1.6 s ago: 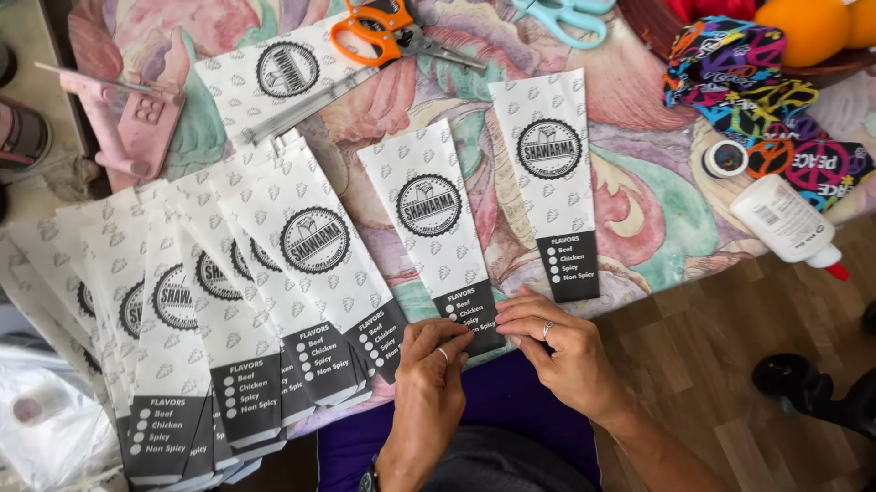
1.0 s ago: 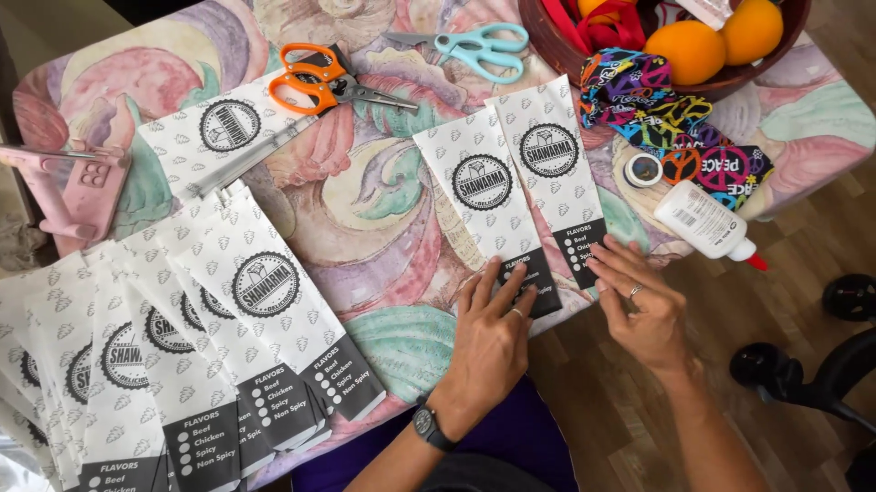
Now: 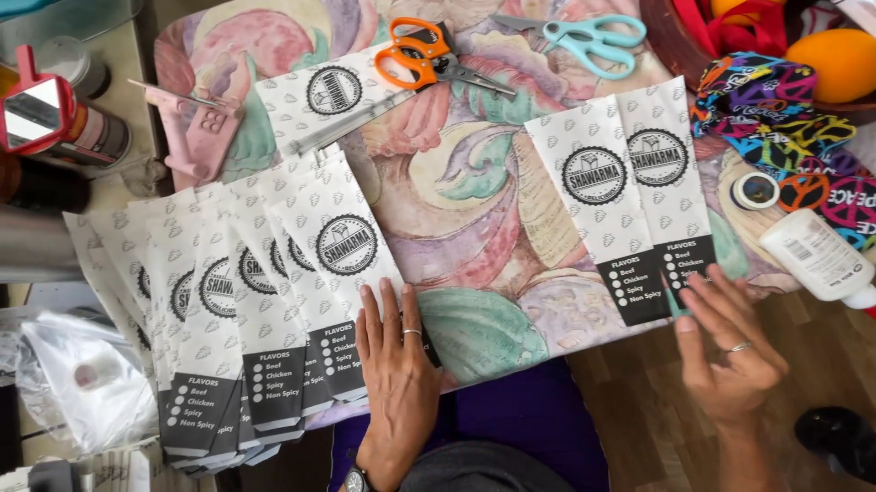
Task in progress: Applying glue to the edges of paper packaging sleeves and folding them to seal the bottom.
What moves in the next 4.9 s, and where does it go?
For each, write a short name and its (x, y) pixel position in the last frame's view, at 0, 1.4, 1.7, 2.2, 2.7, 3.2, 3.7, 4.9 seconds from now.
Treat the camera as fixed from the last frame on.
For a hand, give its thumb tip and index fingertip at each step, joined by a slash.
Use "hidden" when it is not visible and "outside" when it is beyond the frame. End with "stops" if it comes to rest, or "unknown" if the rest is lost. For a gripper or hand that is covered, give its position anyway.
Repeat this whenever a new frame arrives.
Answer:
shawarma paper sleeve: (359, 275) (453, 249) (457, 248) (556, 220) stops
shawarma paper sleeve: hidden (328, 272) (328, 272) (328, 272) (328, 272) (439, 252) (440, 256) (450, 249)
left hand: (449, 371)/(407, 287) (482, 356)/(482, 351) (476, 357)/(487, 327) (573, 327)/(581, 300) (408, 346)/(435, 283) (481, 311)/(476, 273) (472, 377)/(466, 361) (466, 358)/(477, 329)
right hand: (687, 311)/(684, 295) (504, 351)/(502, 348) (520, 344)/(505, 343) (639, 312)/(645, 290) (653, 313)/(657, 295) (508, 357)/(495, 341) (481, 372)/(476, 361) (532, 337)/(505, 339)

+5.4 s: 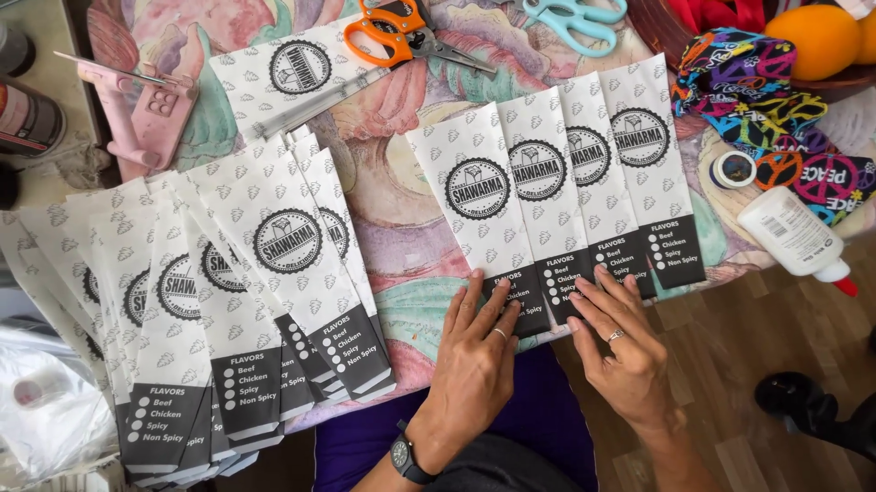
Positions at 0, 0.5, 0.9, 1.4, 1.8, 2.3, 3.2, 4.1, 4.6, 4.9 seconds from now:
shawarma paper sleeve: (307, 272) (349, 265) (409, 245) (417, 246) (418, 245) (417, 246) (440, 238) stops
shawarma paper sleeve: hidden hidden (324, 271) (324, 271) (324, 271) (324, 271) (320, 271) (379, 255) stops
left hand: (510, 332)/(517, 303) (447, 373)/(397, 295) (445, 341)/(448, 322) (453, 378)/(449, 359) (448, 359)/(446, 358) (437, 355)/(444, 347) (373, 374)/(389, 320) (425, 383)/(417, 366) (415, 372)/(414, 369) (404, 365)/(412, 359)
right hand: (572, 318)/(571, 295) (533, 326)/(531, 307) (469, 366)/(465, 342) (467, 368)/(463, 361) (464, 356)/(463, 353) (474, 346)/(467, 351) (491, 344)/(486, 322) (432, 378)/(427, 366) (429, 370)/(428, 359) (437, 361)/(433, 360)

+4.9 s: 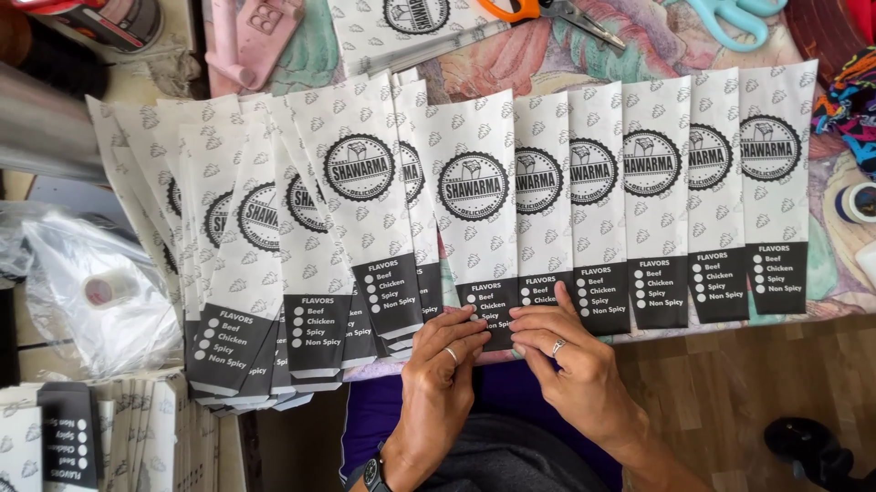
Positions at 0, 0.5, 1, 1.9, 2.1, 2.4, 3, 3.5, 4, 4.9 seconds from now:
shawarma paper sleeve: (370, 208) (366, 209) (210, 236) (407, 231) (412, 235) (411, 237) (410, 237) (407, 247) stops
shawarma paper sleeve: hidden hidden hidden (245, 222) (245, 222) (245, 222) (245, 222) (245, 222) (245, 233) (363, 244)
stack of shawarma paper sleeves: (274, 250) (275, 251) (227, 244) stops
left hand: (480, 341)/(489, 336) (445, 290)/(387, 240) (285, 298)/(253, 274) (449, 316)/(439, 279) (471, 318)/(452, 282) (446, 374)/(436, 358) (428, 360)/(427, 359) (325, 327)/(330, 317) (245, 296)/(228, 300) (379, 346)/(380, 322)
right hand: (514, 343)/(512, 341) (513, 346)/(503, 338) (512, 347)/(502, 336) (514, 350)/(497, 334) (513, 351)/(498, 337) (479, 366)/(470, 354) (449, 356)/(449, 355) (453, 355)/(445, 350) (454, 357)/(444, 348) (453, 361)/(435, 348)

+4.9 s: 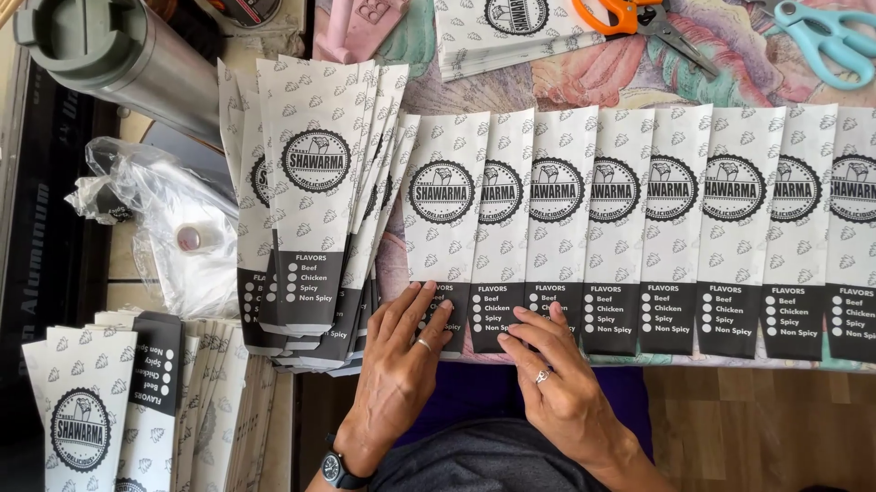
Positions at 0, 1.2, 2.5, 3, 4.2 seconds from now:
shawarma paper sleeve: (439, 230) (440, 230) hidden (462, 228) (462, 228)
shawarma paper sleeve: (312, 201) (312, 201) (445, 241) (407, 240) (412, 228)
left hand: (444, 328)/(451, 305) (411, 338)/(426, 330) (437, 332)/(432, 290) (404, 320)/(405, 284) (386, 361)/(389, 345)
right hand: (516, 353)/(502, 338) (456, 341)/(456, 344) (454, 349)/(447, 340) (452, 351)/(445, 341) (426, 364)/(423, 346)

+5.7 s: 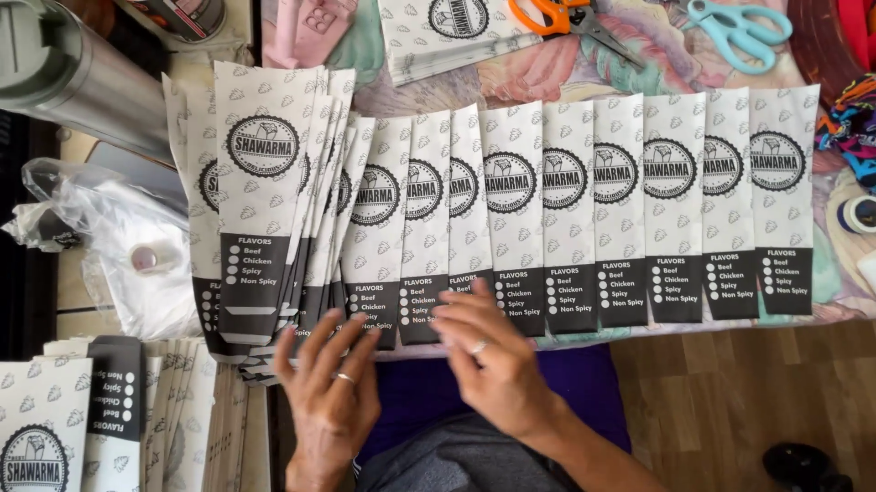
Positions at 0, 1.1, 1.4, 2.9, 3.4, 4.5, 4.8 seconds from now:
left hand: (372, 344)/(378, 331) (482, 352)/(485, 320) (505, 353)/(512, 323) (762, 326)/(779, 286) (776, 326)/(782, 286) (757, 283)/(780, 286) (755, 283)/(789, 278)
right hand: (442, 335)/(432, 321) (519, 339)/(514, 320) (551, 348)/(552, 324) (850, 348)/outside (855, 348)/outside (832, 345)/outside outside

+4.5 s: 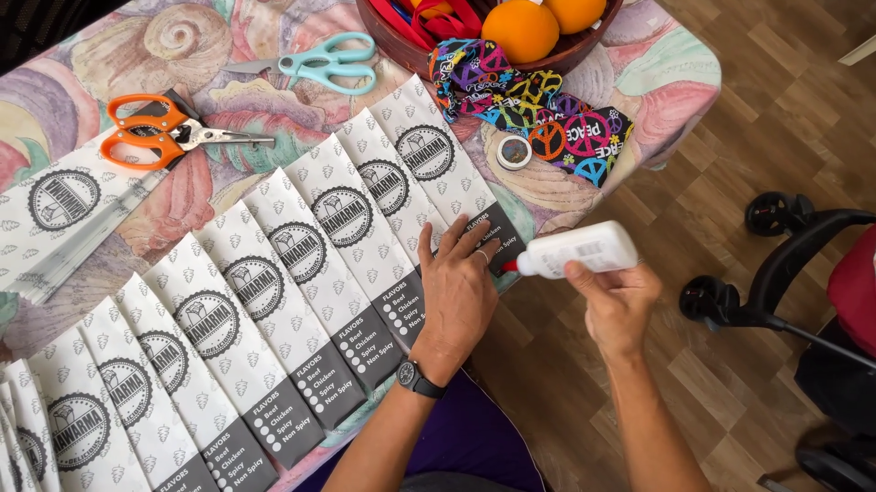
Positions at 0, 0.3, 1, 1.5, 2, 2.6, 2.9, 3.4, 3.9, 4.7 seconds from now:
white glue bottle with red tip: (578, 251) (639, 241) (569, 267) (547, 279) (562, 276) (582, 274) (543, 284) (597, 263) (609, 270) (496, 312)
left hand: (477, 258)/(497, 246) (478, 256)/(499, 235) (479, 295)/(467, 270) (485, 314)/(466, 267) (477, 299)/(467, 270) (471, 302)/(466, 270) (464, 299)/(465, 269) (448, 284)/(465, 269) (440, 287)/(443, 277) (450, 351)/(434, 302)
right hand: (567, 264)/(593, 238) (641, 248)/(656, 229) (562, 282)/(586, 251) (547, 298)/(561, 278) (559, 291)/(582, 257) (582, 289)/(612, 254) (543, 301)/(560, 271) (605, 271)/(619, 247) (619, 278)/(629, 253) (503, 327)/(512, 305)

